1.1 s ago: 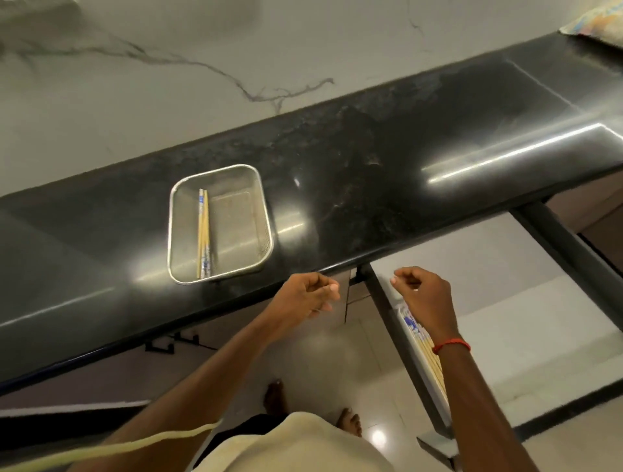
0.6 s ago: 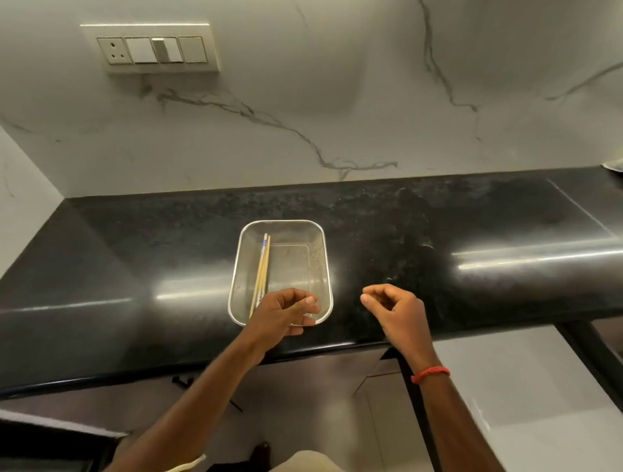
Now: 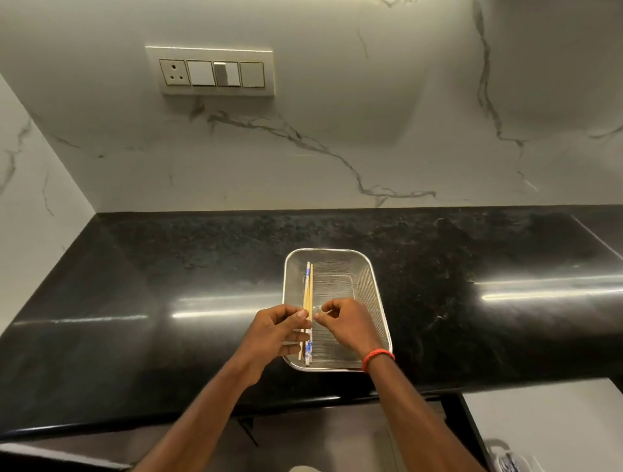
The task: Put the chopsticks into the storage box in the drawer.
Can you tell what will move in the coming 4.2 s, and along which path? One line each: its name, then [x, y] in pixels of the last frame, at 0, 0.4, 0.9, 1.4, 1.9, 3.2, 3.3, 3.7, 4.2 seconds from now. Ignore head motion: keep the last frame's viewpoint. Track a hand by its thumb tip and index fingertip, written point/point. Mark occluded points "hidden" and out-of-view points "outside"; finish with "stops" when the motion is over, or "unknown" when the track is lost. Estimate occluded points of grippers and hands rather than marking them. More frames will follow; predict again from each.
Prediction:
wooden chopstick with blue-white top: [309, 308] [309, 308] [299, 303] [271, 316] [264, 310] [270, 315] [269, 315] [274, 310] [293, 308]
wooden chopstick with blue-white top: [311, 313] [311, 313] [311, 313] [311, 313] [311, 316] [274, 315] [274, 315] [278, 310] [297, 309]
wooden chopstick with blue-white top: [306, 307] [306, 307] [306, 307] [306, 307] [306, 307] [304, 312] [305, 313] [313, 294] [299, 309]
left hand: [303, 312]/[308, 315] [276, 299]/[282, 303] [272, 281]/[290, 297] [274, 301]/[282, 300] [269, 302]/[271, 291] [275, 310]/[278, 298] [275, 310]/[278, 298] [279, 305]/[282, 295] [300, 303]/[303, 296]
right hand: [314, 313]/[319, 316] [305, 318]/[308, 324] [303, 289]/[298, 276] [302, 292]/[305, 284] [304, 313]/[317, 293] [304, 318]/[312, 298] [304, 318]/[312, 297] [313, 297]/[309, 292] [295, 313]/[296, 306]

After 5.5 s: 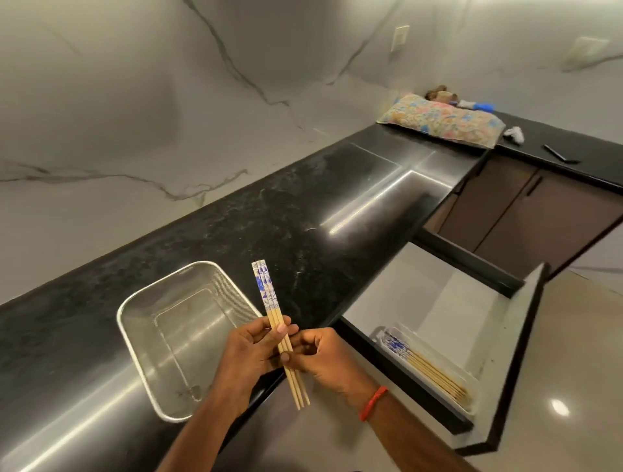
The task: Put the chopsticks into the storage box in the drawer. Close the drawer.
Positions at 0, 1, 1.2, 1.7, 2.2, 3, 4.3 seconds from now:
wooden chopstick with blue-white top: [278, 334] [428, 348] [431, 355] hidden hidden hidden hidden
wooden chopstick with blue-white top: [281, 333] [430, 347] [432, 354] hidden hidden hidden hidden
wooden chopstick with blue-white top: [285, 332] [432, 346] [434, 353] hidden hidden hidden hidden
white drawer with dark sides: [448, 336] [448, 336] [448, 336] [448, 336] [448, 336] [448, 336] [420, 305]
left hand: [283, 329]/[287, 319] [371, 350]/[374, 354] [380, 360]/[381, 364] [392, 361]/[394, 367] [392, 364]/[388, 371] [396, 357]/[392, 351] [468, 409]/[441, 401]
right hand: [281, 357]/[280, 348] [429, 352]/[427, 349] [439, 363]/[437, 358] [443, 370]/[443, 370] [434, 367]/[434, 366] [420, 345]/[420, 340] [445, 333]/[470, 324]

